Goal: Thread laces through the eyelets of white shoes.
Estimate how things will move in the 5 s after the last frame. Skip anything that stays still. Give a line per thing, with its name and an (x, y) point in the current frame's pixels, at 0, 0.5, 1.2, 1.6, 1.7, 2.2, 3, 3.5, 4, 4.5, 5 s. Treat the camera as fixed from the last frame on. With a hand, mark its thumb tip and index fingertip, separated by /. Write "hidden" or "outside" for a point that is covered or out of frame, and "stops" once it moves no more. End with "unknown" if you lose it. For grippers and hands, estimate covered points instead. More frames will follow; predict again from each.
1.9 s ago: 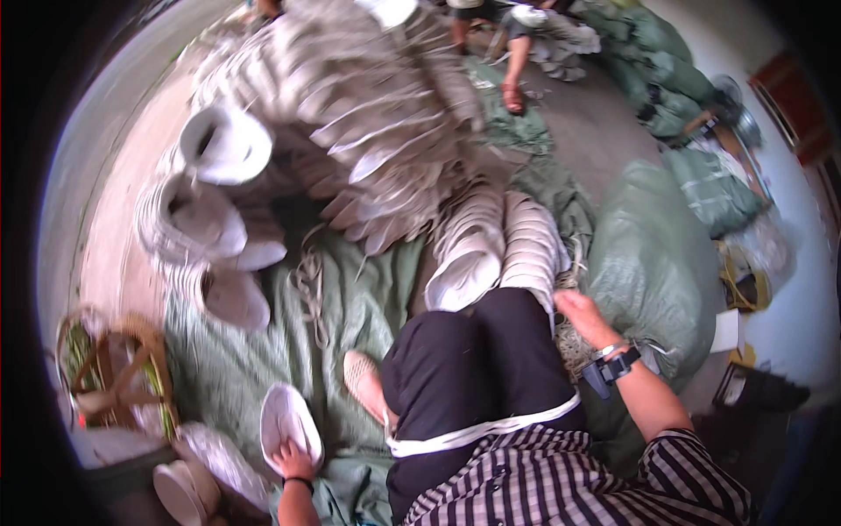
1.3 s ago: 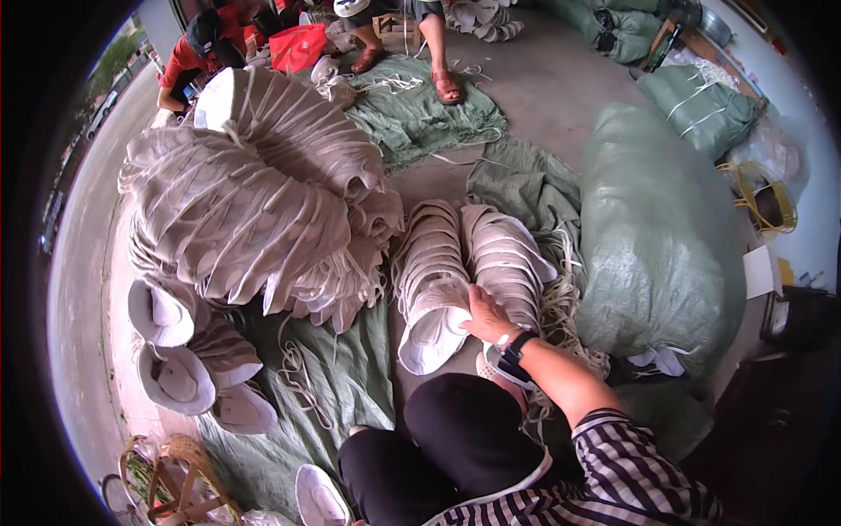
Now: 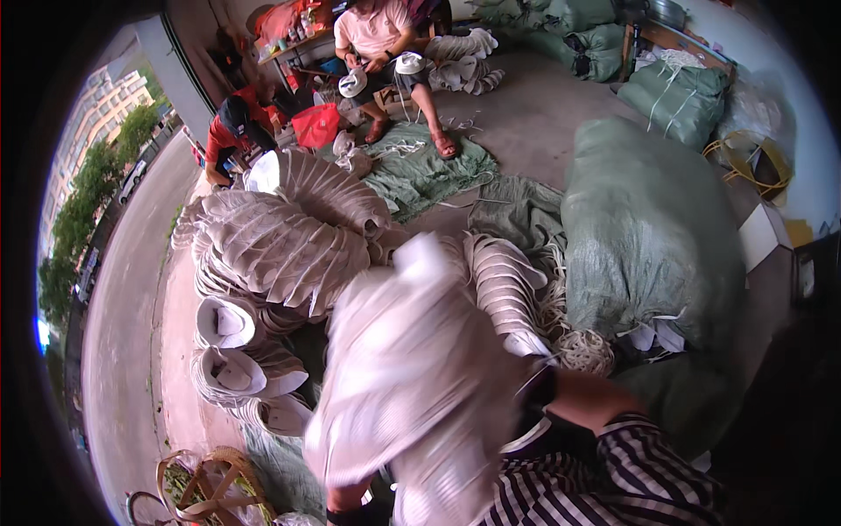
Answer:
white shoe upper: (414, 375) (370, 425) (401, 435) (404, 430) (408, 426) (399, 420) stops
white flat shoelace: hidden hidden hidden hidden hidden (432, 499) (418, 504) (464, 393) (477, 391) (454, 388) (461, 389)
left hand: (356, 452)/(357, 428) (341, 445)/(333, 427) (407, 462)/(358, 444) (415, 457)/(367, 439) (418, 454)/(372, 436) (426, 517)/(426, 521) (402, 500)/(401, 503) (399, 447)/(402, 458) (369, 460)/(377, 476) (286, 448)/(296, 456) (423, 444)/(438, 449)
right hand: (443, 353)/(436, 319) (379, 373)/(367, 354) (390, 403)/(363, 372) (393, 365)/(378, 344) (404, 361)/(397, 347) (488, 453)/(484, 454) (442, 495)/(406, 461) (532, 336)/(538, 338) (591, 283)/(596, 285) (557, 282)/(552, 292) (505, 277)/(489, 285)

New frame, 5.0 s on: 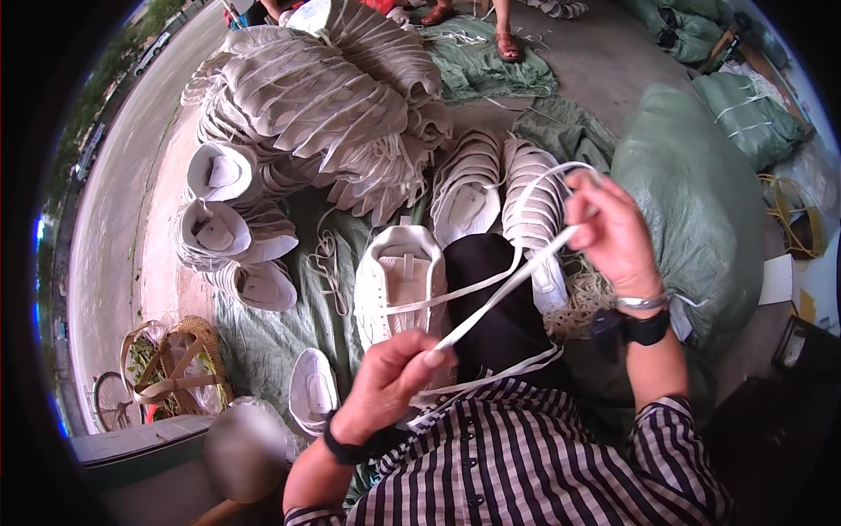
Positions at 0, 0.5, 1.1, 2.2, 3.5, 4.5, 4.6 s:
white shoe upper: (402, 300) (402, 300) (402, 300) (403, 317) (409, 307) stops
white flat shoelace: (506, 289) (480, 280) (483, 373) (476, 377) (456, 393) (447, 396) (448, 395)
left hand: (439, 348)/(453, 358) (411, 328)/(398, 300) (353, 299)/(347, 280) (427, 403)/(427, 376) (419, 340)/(404, 344) (407, 348)/(411, 334) (406, 347)/(411, 333)
right hand: (592, 179)/(569, 180) (463, 370)/(452, 363) (459, 289)/(450, 279) (458, 286)/(448, 278) (447, 331)/(447, 331) (437, 336)/(436, 329) (435, 335)/(434, 328)

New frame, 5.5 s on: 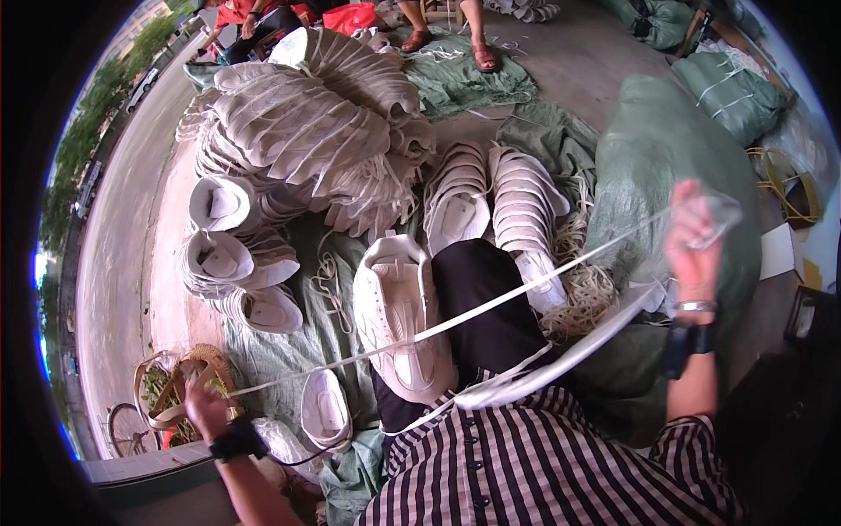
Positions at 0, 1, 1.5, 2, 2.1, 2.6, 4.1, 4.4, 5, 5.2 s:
white shoe upper: (405, 318) (405, 318) (406, 300) (404, 297) (398, 301) (402, 300) (398, 313) (407, 310) stops
white flat shoelace: (418, 338) (427, 332) (446, 354) (454, 348) (453, 349) (469, 357) (439, 330) (460, 325) (419, 343) (418, 343)
left hand: (200, 367)/(202, 375) (210, 382)/(205, 366) (433, 328)/(429, 331) (438, 324)/(434, 328) (444, 329)/(437, 329) (452, 337)/(448, 329) (372, 313)/(373, 298) (375, 335)/(374, 315) (406, 350)/(406, 358) (405, 346)/(405, 354)
right hand: (710, 210)/(701, 185) (735, 256)/(732, 237) (461, 339)/(461, 336) (458, 332)/(459, 329) (451, 336)/(453, 343) (451, 331)/(456, 320) (536, 220)/(526, 233) (622, 205)/(608, 206) (415, 326)/(425, 346) (418, 326)/(418, 341)

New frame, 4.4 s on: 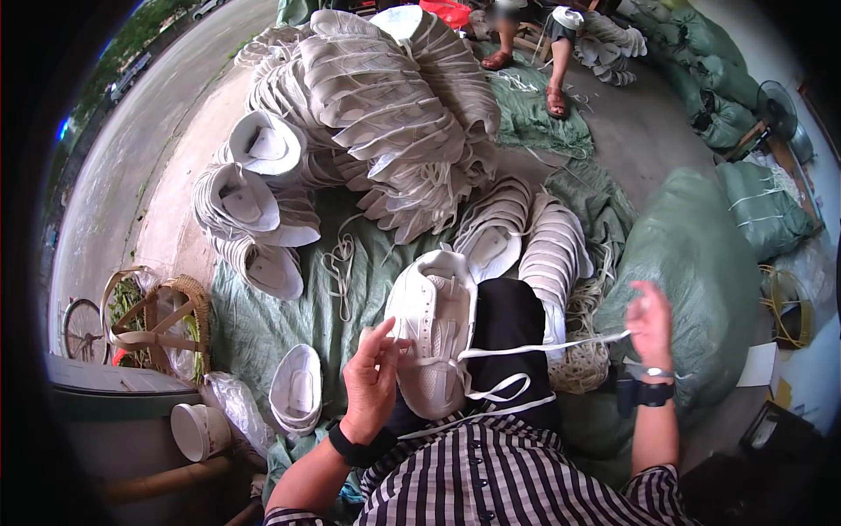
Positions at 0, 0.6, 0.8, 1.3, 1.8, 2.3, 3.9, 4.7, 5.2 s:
white shoe upper: (432, 333) (431, 324) (430, 324) (434, 320) (441, 314) (441, 321) (440, 319) (445, 338) (430, 335)
white flat shoelace: (467, 356) (433, 366) (431, 366) (438, 365) (448, 352) (472, 384) (470, 342) (458, 358) (442, 362)
left hand: (392, 348)/(396, 328) (417, 369)/(413, 376) (417, 365)/(412, 372) (421, 365)/(411, 365) (428, 352)/(430, 345) (437, 364)/(432, 354) (449, 381)/(448, 312) (444, 344)/(455, 330) (405, 370)/(405, 367)
right hand: (645, 291)/(632, 287) (436, 351)/(439, 371) (439, 351)/(431, 363) (432, 353)/(430, 368) (448, 351)/(450, 351) (452, 347)/(456, 340) unknown

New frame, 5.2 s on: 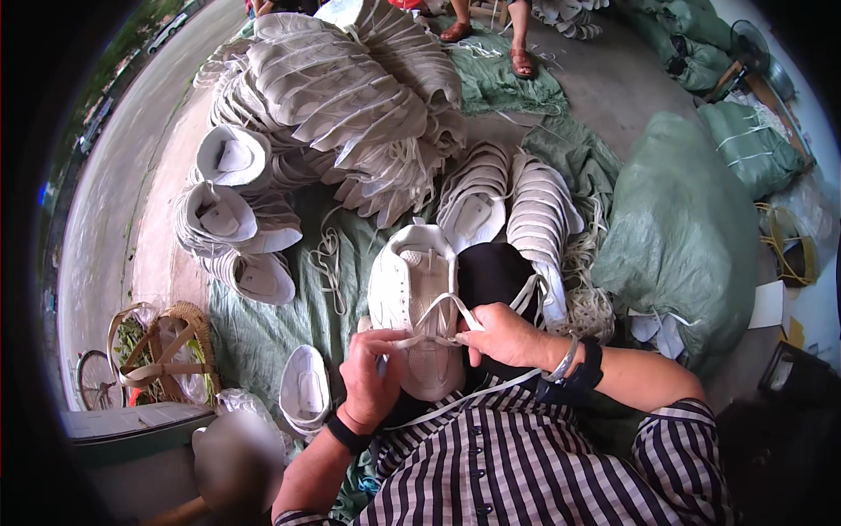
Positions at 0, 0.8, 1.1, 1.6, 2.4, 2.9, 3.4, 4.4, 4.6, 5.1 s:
white flat shoelace: (434, 337) (448, 329) (426, 283) (431, 284) (459, 361) (428, 342) (418, 338) (424, 337) (429, 338) (421, 337)
left hand: (396, 350)/(394, 347) (430, 355)/(434, 347) (435, 358)/(431, 345) (432, 370)/(423, 367) (416, 338)/(424, 337) (178, 309)/(178, 319) (208, 327)/(205, 325) (369, 327)/(381, 328) (388, 322)/(397, 318) (390, 335)/(389, 335)
right hand: (459, 338)/(463, 343) (489, 299)/(499, 318) (425, 154)/(441, 184) (430, 204)/(474, 216) (567, 393)/(582, 382) (695, 316)/(695, 314) (599, 281)/(589, 267) (458, 336)/(465, 331) (457, 318)/(465, 316) (446, 329)/(446, 326)

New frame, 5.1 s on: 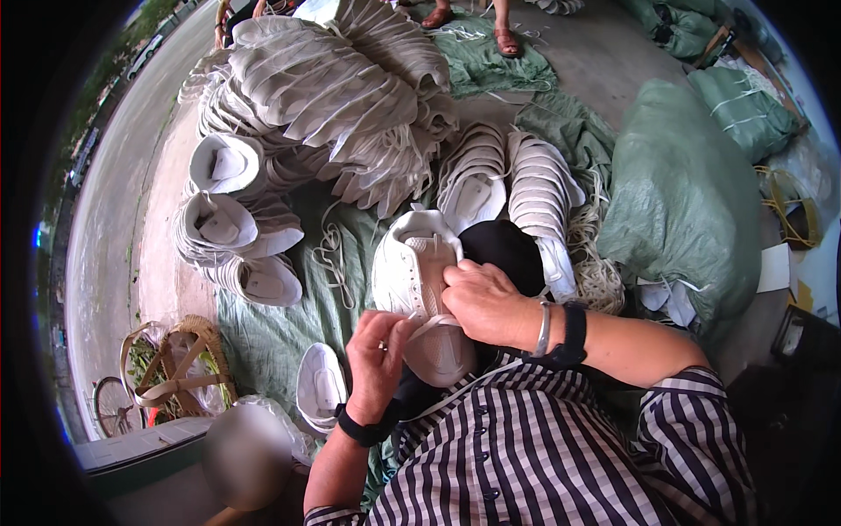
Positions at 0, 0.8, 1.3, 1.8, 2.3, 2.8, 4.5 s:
white flat shoelace: (434, 322) (439, 318) (435, 324) (437, 326) (440, 323) (432, 305) (443, 307)
left hand: (403, 323)/(402, 323) (409, 315)/(411, 327) (410, 323)/(421, 293) (422, 315)/(430, 302) (432, 266)/(436, 269) (333, 247)/(354, 256) (404, 314)/(394, 312)
right hand: (458, 312)/(457, 309) (460, 261)/(447, 271) (444, 286)/(436, 288) (446, 290)/(436, 289) (434, 283)/(417, 289) (573, 201)/(556, 208) (559, 208)/(550, 209)

